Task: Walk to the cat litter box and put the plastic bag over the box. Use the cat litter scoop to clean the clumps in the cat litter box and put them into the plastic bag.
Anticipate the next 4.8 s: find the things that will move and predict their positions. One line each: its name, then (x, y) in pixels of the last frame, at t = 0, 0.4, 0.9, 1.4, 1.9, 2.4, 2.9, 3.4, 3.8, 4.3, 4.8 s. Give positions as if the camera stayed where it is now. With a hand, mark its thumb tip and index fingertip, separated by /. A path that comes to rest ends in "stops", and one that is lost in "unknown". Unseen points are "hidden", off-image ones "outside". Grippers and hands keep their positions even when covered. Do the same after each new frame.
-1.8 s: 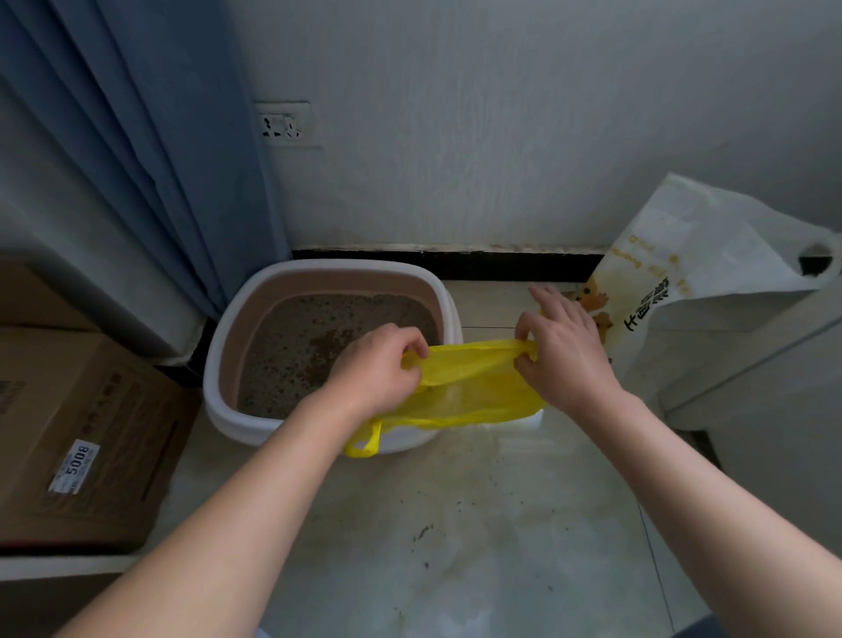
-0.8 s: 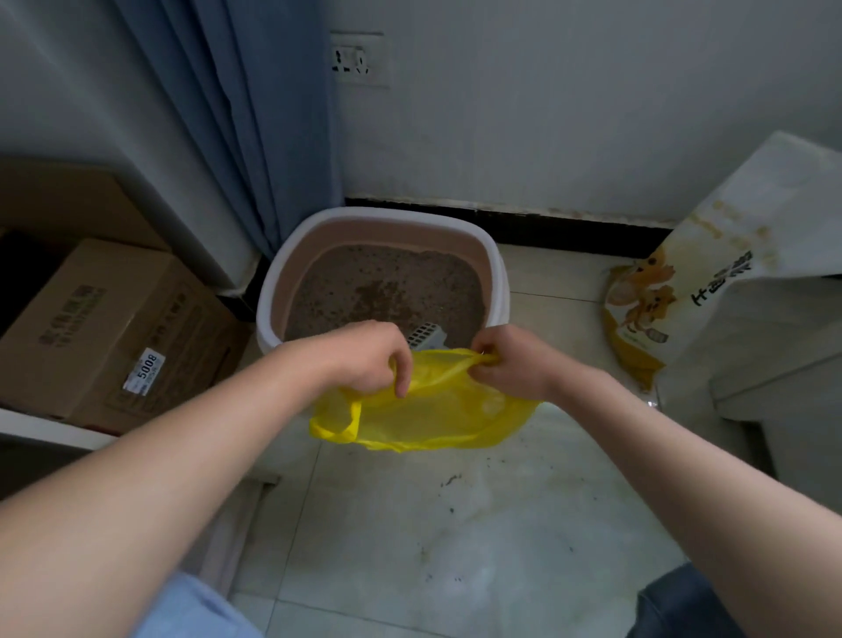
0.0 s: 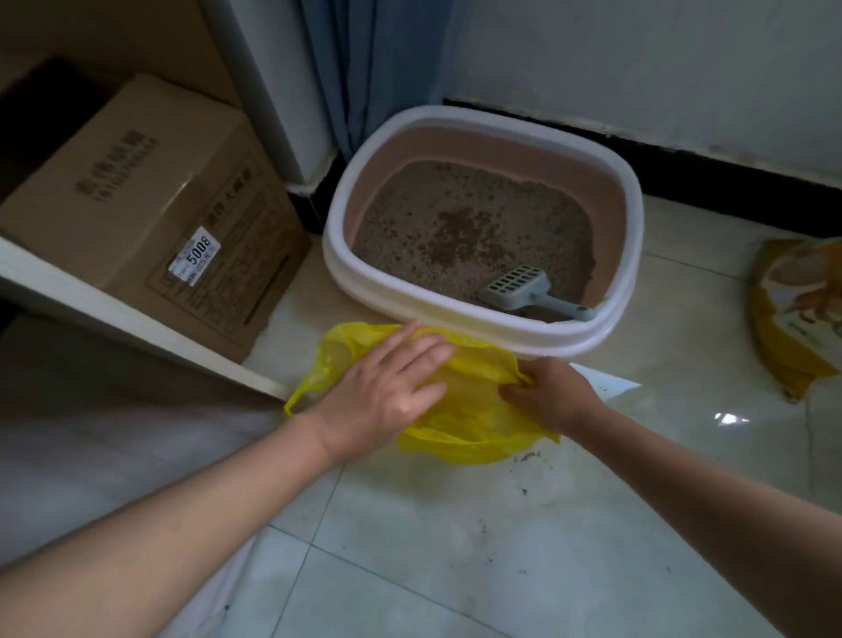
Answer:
yellow plastic bag: (450, 401) (447, 405) (446, 406) (451, 402) (464, 408) (471, 412) (463, 406) stops
light blue slotted litter scoop: (529, 292) (529, 292) (529, 292) (529, 292) (529, 292) (529, 292) (529, 292) (529, 289) (529, 291) (531, 263) (538, 262)
left hand: (422, 384)/(427, 391) (431, 445)/(447, 376) (403, 441)/(414, 359) (405, 421)/(409, 362) (432, 418)/(443, 373) (456, 390)/(450, 347) (447, 323)/(433, 289) (445, 303)/(422, 295) (441, 308)/(418, 300) (447, 305)/(420, 297) (447, 303)/(420, 297)
right hand: (505, 389)/(514, 394) (475, 404)/(462, 361) (478, 432)/(490, 369) (501, 429)/(504, 384) (505, 441)/(504, 392) (519, 403)/(518, 367) (524, 340)/(526, 308) (546, 290)/(557, 274) (554, 301)/(558, 283) (570, 259)/(567, 279) (576, 249)/(579, 268)

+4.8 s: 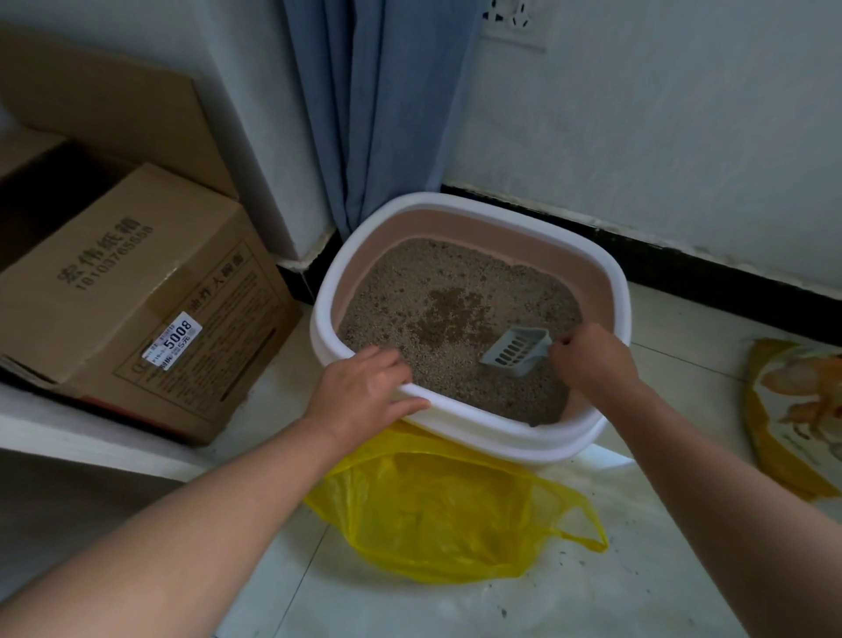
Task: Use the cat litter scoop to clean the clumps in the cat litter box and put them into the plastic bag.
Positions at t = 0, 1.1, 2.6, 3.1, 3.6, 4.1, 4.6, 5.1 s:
light blue slotted litter scoop: (526, 350) (426, 311) (452, 307) (480, 315) (493, 382) (477, 488) (483, 485) (467, 490)
left hand: (427, 399)/(401, 387) (427, 396)/(399, 386) (426, 399)/(401, 389) (425, 402)/(401, 390) (396, 441)/(389, 391) (353, 464)/(337, 456) (356, 444)/(347, 461) (362, 440)/(348, 453)
right hand: (563, 345)/(565, 365) (455, 315)/(449, 332) (491, 325)/(477, 340) (523, 337)/(515, 364) (550, 399)/(543, 422) (539, 493)/(554, 529) (532, 507)/(513, 494) (527, 503)/(506, 496)

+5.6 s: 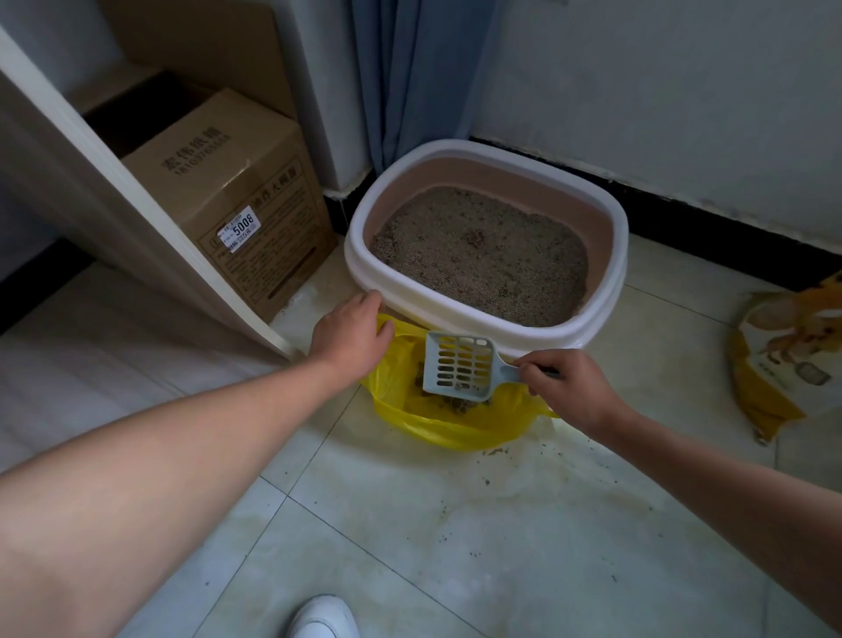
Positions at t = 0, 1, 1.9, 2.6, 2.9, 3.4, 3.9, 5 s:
light blue slotted litter scoop: (474, 368) (510, 381) (512, 305) (525, 264) (488, 238) (427, 230) (438, 237) (424, 218)
left hand: (391, 318)/(379, 309) (415, 322)/(416, 299) (430, 308)/(422, 286) (437, 300)/(419, 290) stops
right hand: (525, 368)/(509, 377) (553, 387)/(541, 377) (565, 319)/(565, 347) (555, 256)/(560, 271) (523, 236)/(525, 245) (448, 233)/(445, 240) (475, 237)/(468, 251) (463, 230)/(450, 240)

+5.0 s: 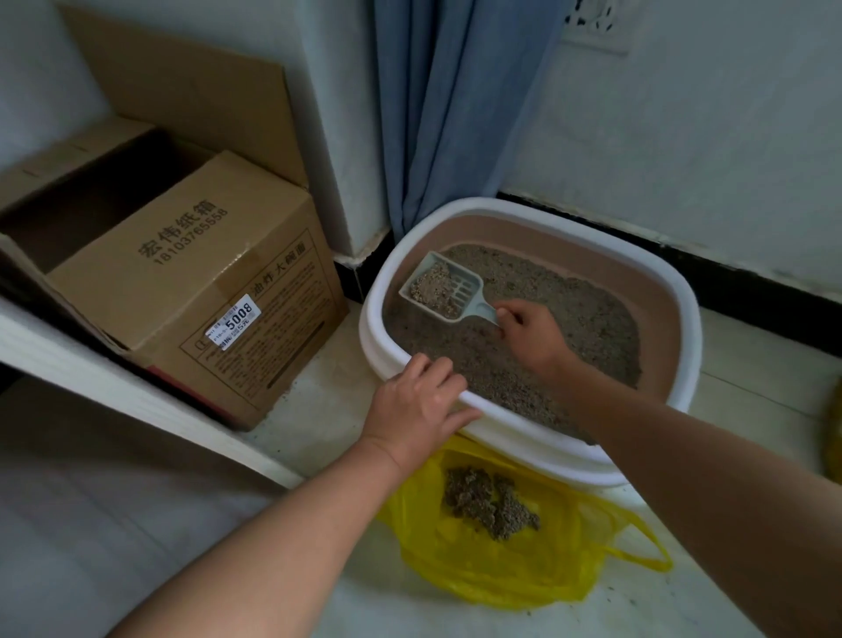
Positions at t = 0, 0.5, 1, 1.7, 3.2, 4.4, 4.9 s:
light blue slotted litter scoop: (454, 295) (571, 353) (597, 522) (547, 580) (566, 437) (510, 342) (463, 333)
right hand: (500, 310)/(486, 321) (642, 367)/(623, 382) (687, 525)/(710, 572) (603, 583)/(617, 608) (622, 470)/(624, 483) (540, 340)/(534, 333) (480, 343)/(483, 342)

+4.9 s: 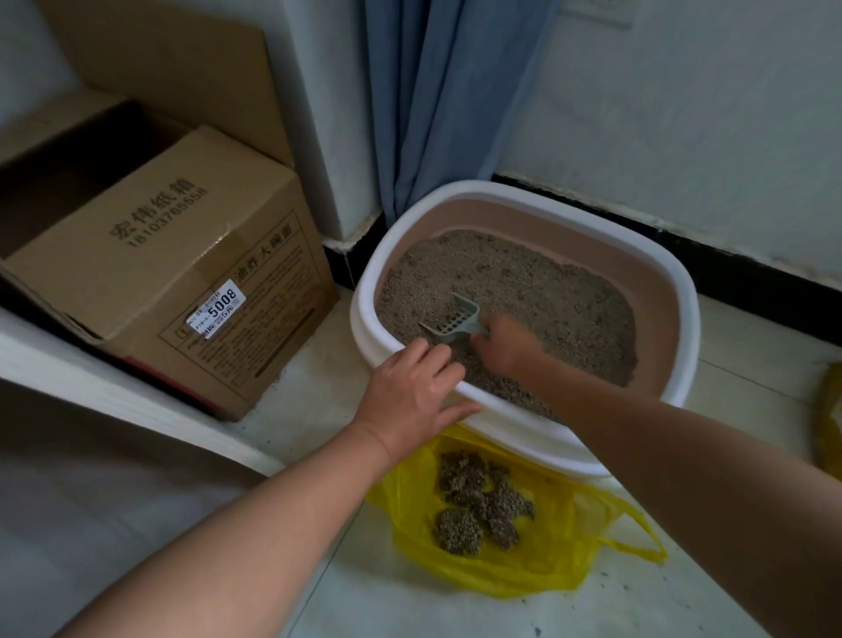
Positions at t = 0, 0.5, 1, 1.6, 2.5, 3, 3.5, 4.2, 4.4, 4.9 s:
light blue slotted litter scoop: (458, 320) (555, 318) (518, 283) (463, 258) (502, 310) (437, 298) (432, 288) (498, 294) (509, 310) (549, 311)
right hand: (475, 331)/(477, 329) (588, 330)/(585, 334) (546, 293)/(550, 305) (476, 269)/(480, 267) (537, 299)/(548, 305) (462, 305)/(463, 305) (457, 300)/(454, 286) (534, 319)/(530, 309) (550, 331)/(541, 326) (581, 330)/(578, 320)

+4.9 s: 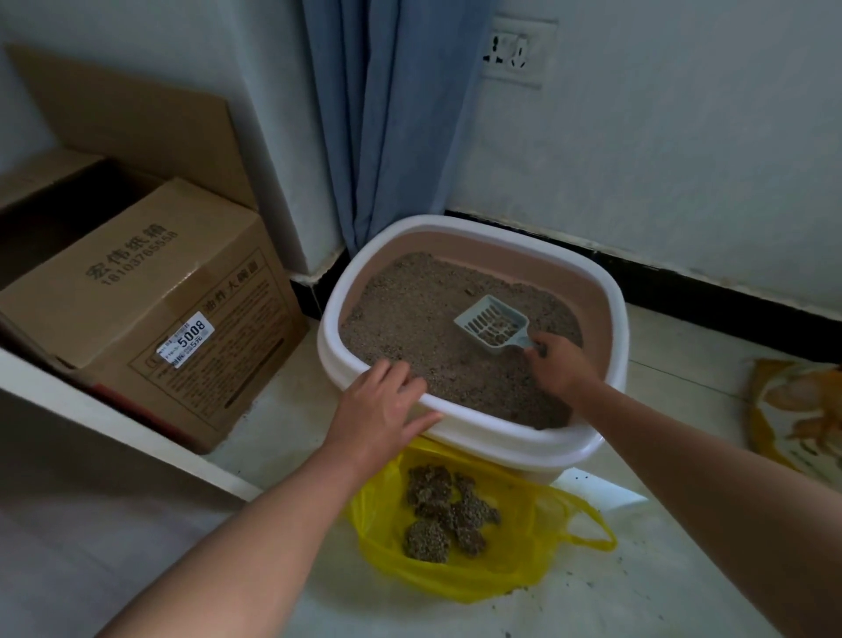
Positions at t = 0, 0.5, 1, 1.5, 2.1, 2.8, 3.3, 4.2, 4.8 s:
yellow plastic bag: (460, 524) (460, 524) (460, 524) (460, 524) (460, 524) (460, 524) (460, 524) (441, 520) (450, 518)
light blue slotted litter scoop: (501, 328) (476, 296) (471, 304) (434, 277) (444, 281) (481, 323) (485, 463) (474, 511) (489, 502)
left hand: (437, 412)/(413, 395) (439, 406)/(411, 397) (438, 406)/(412, 393) (438, 403)/(413, 391) (439, 407)/(411, 395) (438, 415)/(416, 398) (387, 465)/(364, 430) (374, 437)/(362, 456) (380, 436)/(365, 453)
right hand: (530, 343)/(528, 334) (500, 303)/(505, 307) (497, 310)/(505, 312) (449, 292)/(453, 294) (464, 303)/(467, 296) (517, 344)/(510, 339) (533, 484)/(532, 475) (521, 510)/(539, 556) (534, 509)/(545, 549)

